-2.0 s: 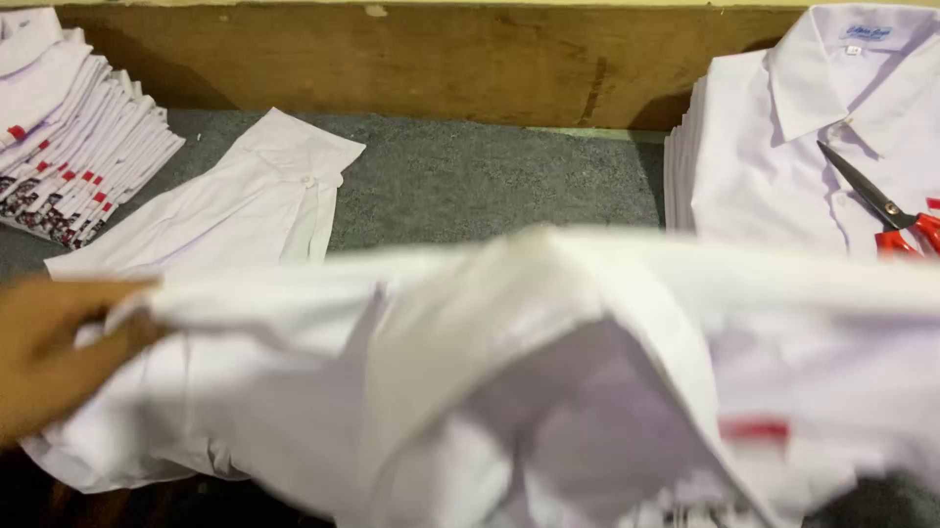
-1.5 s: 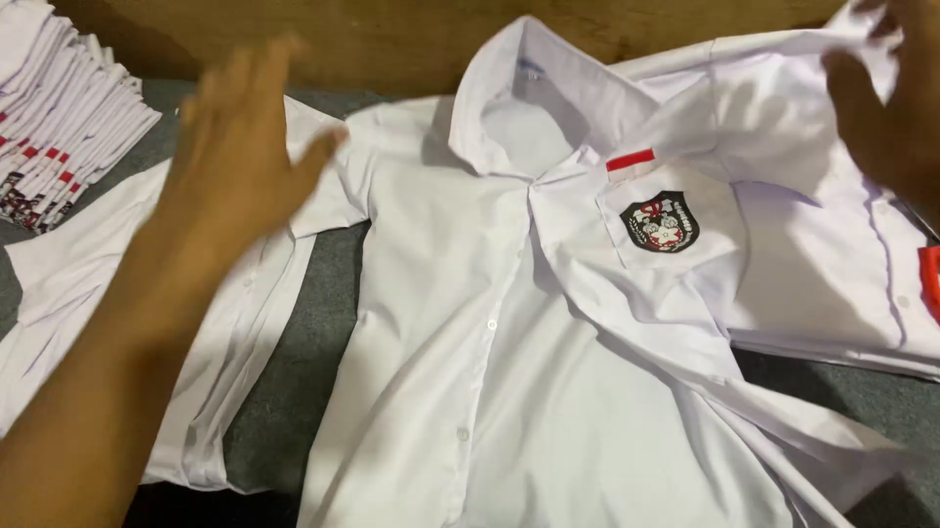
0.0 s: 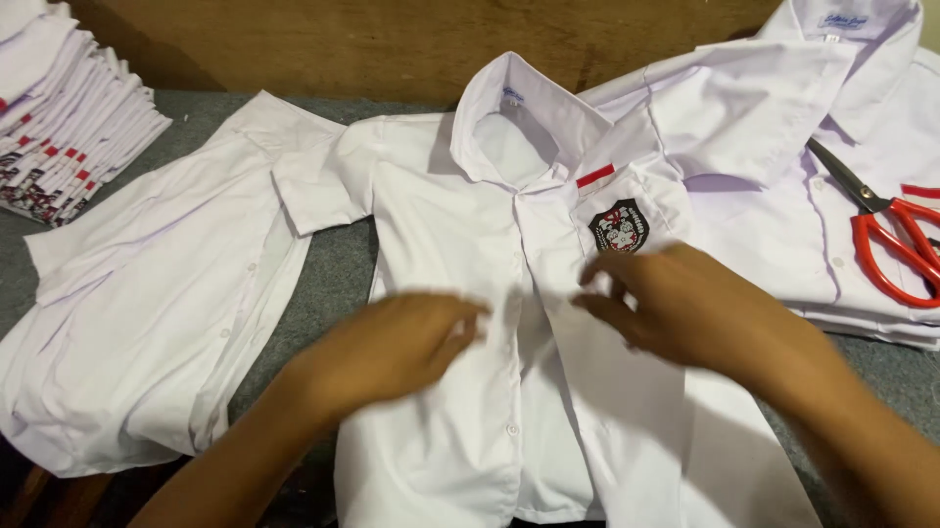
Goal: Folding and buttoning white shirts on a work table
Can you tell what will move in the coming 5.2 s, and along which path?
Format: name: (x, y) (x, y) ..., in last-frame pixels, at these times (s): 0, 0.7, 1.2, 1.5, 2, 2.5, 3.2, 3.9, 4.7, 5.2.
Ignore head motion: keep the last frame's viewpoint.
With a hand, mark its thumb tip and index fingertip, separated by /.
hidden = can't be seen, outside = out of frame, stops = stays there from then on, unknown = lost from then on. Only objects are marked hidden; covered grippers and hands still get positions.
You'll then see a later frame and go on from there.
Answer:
white short-sleeved shirt with badge: (529, 323) (524, 309) (525, 314) (525, 308) stops
left hand: (481, 375)/(494, 350) (512, 258)/(517, 245) (508, 259)/(510, 256) (505, 241)/(509, 245) (510, 242)/(518, 243) (513, 243)/(520, 241) (514, 242)/(518, 236) (514, 245)/(518, 242) stops
right hand: (583, 346)/(576, 324) (538, 243)/(544, 270) (523, 256)/(542, 267) (527, 251)/(540, 257) (535, 254)/(523, 245) (529, 255)/(524, 247) (532, 248)/(528, 252) (526, 254)/(525, 248) (520, 265)/(523, 249) (519, 260)/(520, 249)

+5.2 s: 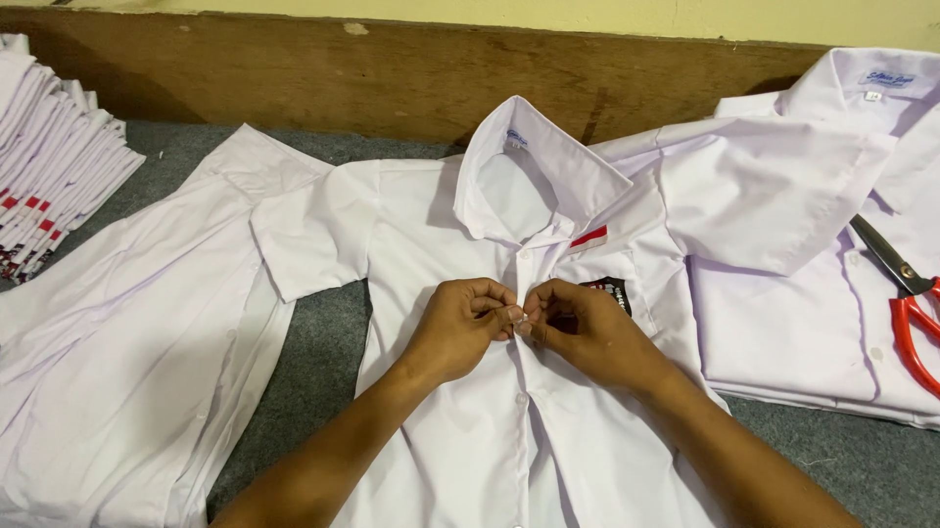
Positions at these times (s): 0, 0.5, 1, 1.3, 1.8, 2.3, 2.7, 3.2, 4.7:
left hand: (515, 311)/(519, 307) (515, 338)/(506, 319) (471, 337)/(454, 350) (470, 338)/(457, 351) outside outside (528, 413)/(509, 400) (520, 423)/(524, 412) (529, 411)/(526, 398)
right hand: (522, 332)/(522, 318) (536, 322)/(531, 315) (539, 316)/(539, 313) (539, 313)/(538, 313) (581, 481)/(609, 461) (547, 431)/(576, 423) (574, 420)/(584, 441) (564, 408)/(572, 420) (541, 422)/(548, 420)

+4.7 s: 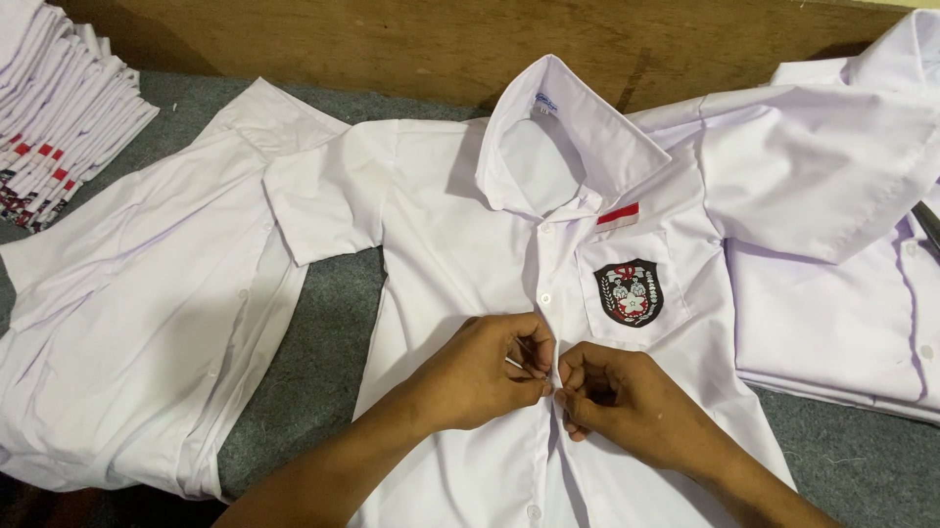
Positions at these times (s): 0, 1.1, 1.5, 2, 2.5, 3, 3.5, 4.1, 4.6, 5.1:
white short-sleeved shirt with badge: (552, 349) (551, 348) (554, 347) (552, 350) (555, 345) (559, 348) (550, 368) (546, 384) (547, 350) (546, 334)
left hand: (545, 386)/(544, 373) (550, 379)/(534, 355) (553, 378)/(540, 349) (547, 370)/(538, 344) (549, 371)/(541, 338) (555, 391)/(564, 342) (525, 418)/(532, 359) (518, 448)/(518, 395) (511, 128)/(485, 82) (453, 117)/(469, 115)
right hand: (556, 398)/(563, 397) (546, 397)/(557, 391) (548, 391)/(564, 389) (544, 396)/(565, 386) (561, 382)/(561, 389) (561, 368)/(564, 387) (577, 370)/(567, 355) (657, 203)/(664, 179) (609, 133)/(608, 140) (645, 113)/(630, 123)

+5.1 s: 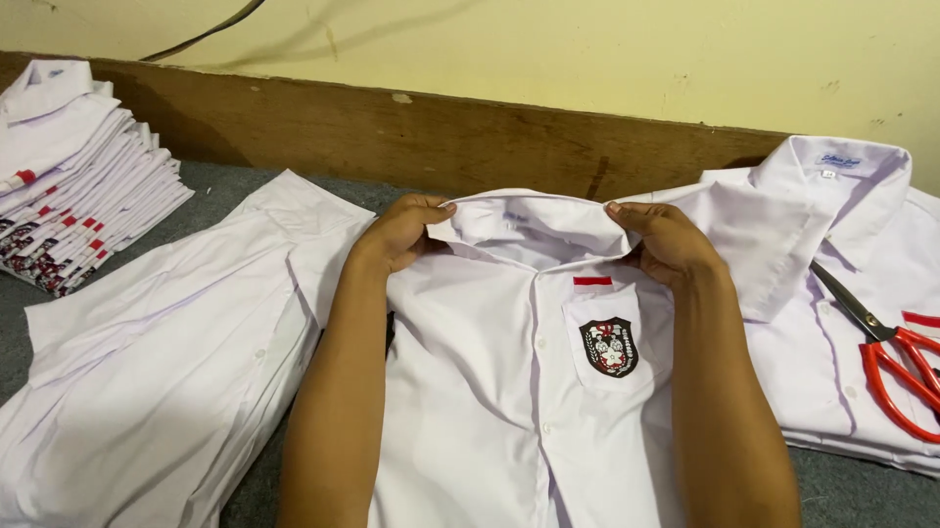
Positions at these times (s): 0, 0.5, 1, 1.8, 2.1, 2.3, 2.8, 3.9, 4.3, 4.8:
left hand: (453, 210)/(465, 209) (456, 183)/(466, 183) (466, 174)/(472, 178) (505, 202)/(497, 155) (474, 188)/(477, 168) (457, 166)/(450, 163) (471, 194)/(443, 133) (510, 219)/(519, 217) (529, 212)/(522, 218) (516, 206)/(507, 176)
right hand: (608, 210)/(597, 217) (628, 184)/(615, 182) (579, 209)/(579, 199) (598, 168)/(615, 181) (581, 216)/(592, 197) (603, 229)/(604, 214) (578, 199)/(580, 154) (570, 220)/(560, 217) (543, 220)/(542, 220) (538, 220)/(539, 215)

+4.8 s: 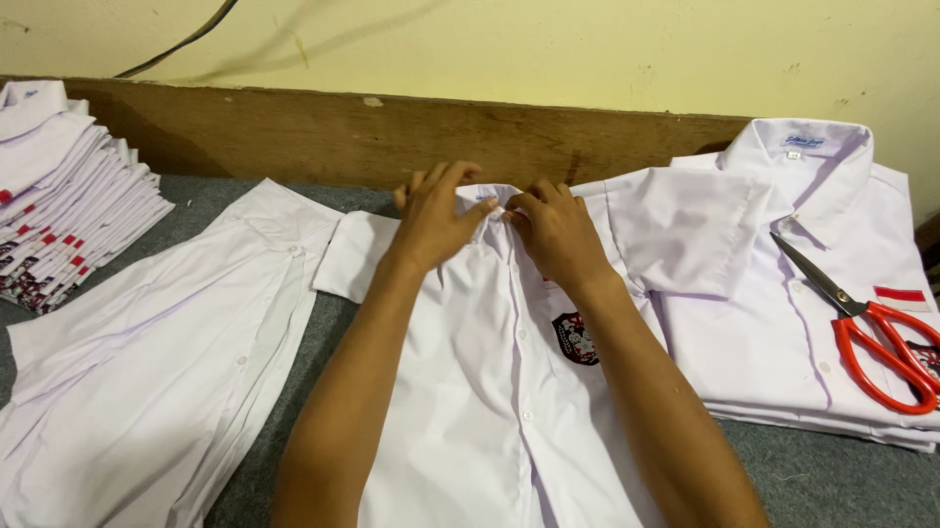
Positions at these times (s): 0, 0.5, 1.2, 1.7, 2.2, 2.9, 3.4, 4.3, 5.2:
left hand: (488, 200)/(477, 171) (365, 208)/(359, 201) (318, 295)/(302, 257) unknown
right hand: (512, 213)/(513, 209) (657, 205)/(661, 180) (664, 238)/(677, 207) outside outside (563, 510)/(587, 522) (548, 517)/(567, 514) (558, 518)/(545, 524) (541, 515)/(535, 518)

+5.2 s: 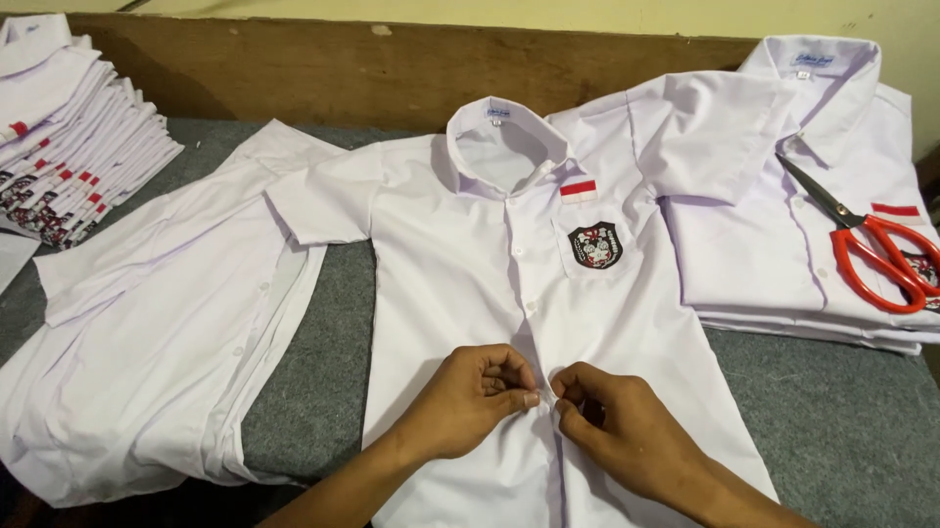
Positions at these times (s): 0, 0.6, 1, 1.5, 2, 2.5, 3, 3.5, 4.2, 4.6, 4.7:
left hand: (541, 401)/(535, 393) (531, 403)/(540, 394) (542, 390)/(530, 394) (540, 388)/(531, 384) (536, 400)/(525, 366) (537, 398)/(512, 362) (542, 400)/(510, 361) (542, 455)/(526, 386) (537, 211)/(520, 176) (500, 168)/(499, 141) (459, 174)/(472, 138)
right hand: (559, 410)/(554, 413) (560, 407)/(541, 405) (540, 416)/(543, 400) (540, 415)/(542, 394) (545, 414)/(541, 405) (550, 420)/(552, 419) (548, 409)/(559, 427) (565, 411)/(556, 411) (704, 418)/(729, 401) (725, 378)/(743, 369) (699, 308)/(707, 289)

